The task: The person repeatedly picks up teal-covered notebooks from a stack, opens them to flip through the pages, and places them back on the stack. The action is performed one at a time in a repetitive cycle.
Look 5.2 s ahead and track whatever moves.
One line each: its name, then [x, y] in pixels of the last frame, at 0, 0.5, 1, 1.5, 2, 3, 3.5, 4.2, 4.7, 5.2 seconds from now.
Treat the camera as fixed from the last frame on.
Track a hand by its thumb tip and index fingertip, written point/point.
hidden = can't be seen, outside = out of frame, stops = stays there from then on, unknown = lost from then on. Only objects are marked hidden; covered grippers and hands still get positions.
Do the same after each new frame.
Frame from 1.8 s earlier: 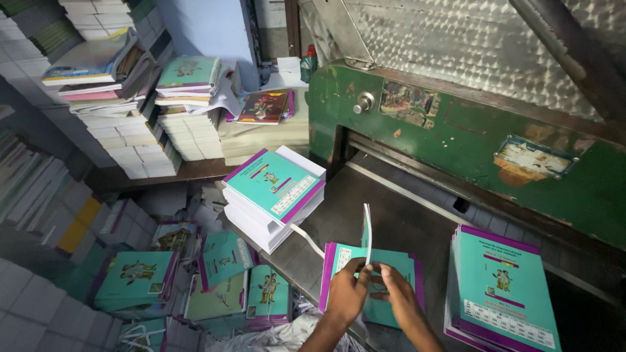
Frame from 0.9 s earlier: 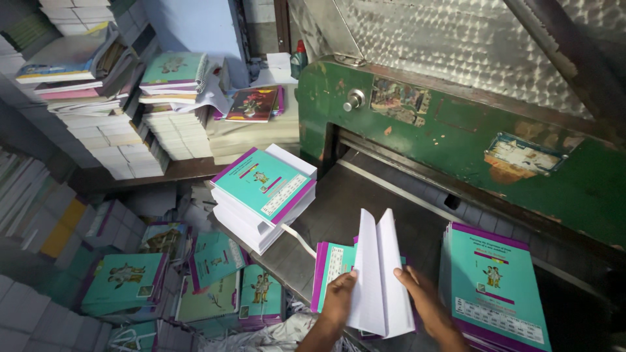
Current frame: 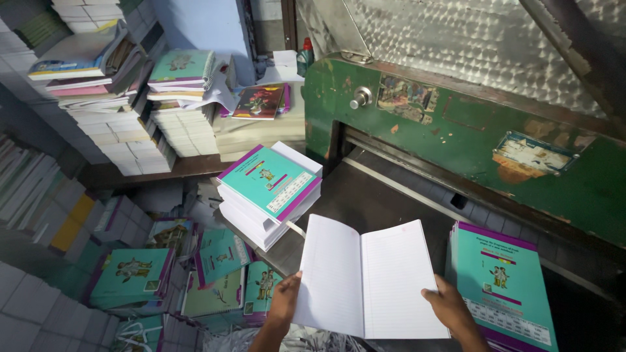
teal and purple notebook: [364, 281] [363, 281] [363, 282] [361, 277] [342, 273] [364, 244] [435, 249] [509, 288] [512, 296] [508, 292]
small bunch of teal and purple notebooks: [377, 301] [377, 301] [377, 301] [377, 301] [377, 301] [377, 301] [377, 301] [377, 301] [379, 282] [377, 281]
left hand: [299, 274]/[308, 278] [297, 275]/[307, 281] [295, 273]/[308, 280] [326, 270]/[326, 256] [337, 264]/[333, 255] [345, 254]/[341, 232] [383, 263]/[379, 244] [322, 282]/[324, 280] [328, 294]/[308, 285] [327, 293]/[321, 297]
right hand: [423, 291]/[423, 279] [423, 290]/[425, 277] [420, 288]/[420, 279] [388, 277]/[388, 269] [357, 286]/[355, 286] [409, 292]/[392, 286] [468, 305]/[467, 287] [532, 332]/[530, 320] [529, 337]/[545, 326] [534, 329]/[546, 325]

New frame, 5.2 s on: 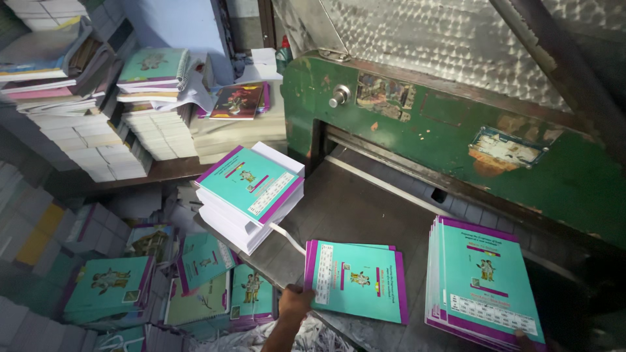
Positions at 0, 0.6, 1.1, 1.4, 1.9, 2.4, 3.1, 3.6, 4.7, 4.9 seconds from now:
small bunch of teal and purple notebooks: [357, 280] [351, 283] [327, 283] [342, 280] [333, 271] [331, 270] [318, 257] [324, 256] [337, 246] [358, 232]
left hand: [313, 292]/[308, 296] [313, 289]/[316, 289] [318, 304]/[319, 289] [335, 303]/[335, 286] [301, 242]/[333, 245] [321, 244]/[328, 233] [310, 242]/[310, 225] [306, 243]/[309, 226] [311, 239]/[306, 228] [326, 243]/[311, 230]
right hand: [513, 315]/[524, 310] [421, 310]/[432, 295] [357, 306]/[359, 305] [360, 301]/[356, 299] [397, 286]/[397, 272] [403, 272]/[394, 260] [400, 269]/[404, 247] [416, 259]/[407, 245] [410, 248]/[411, 231] [404, 245]/[410, 229]

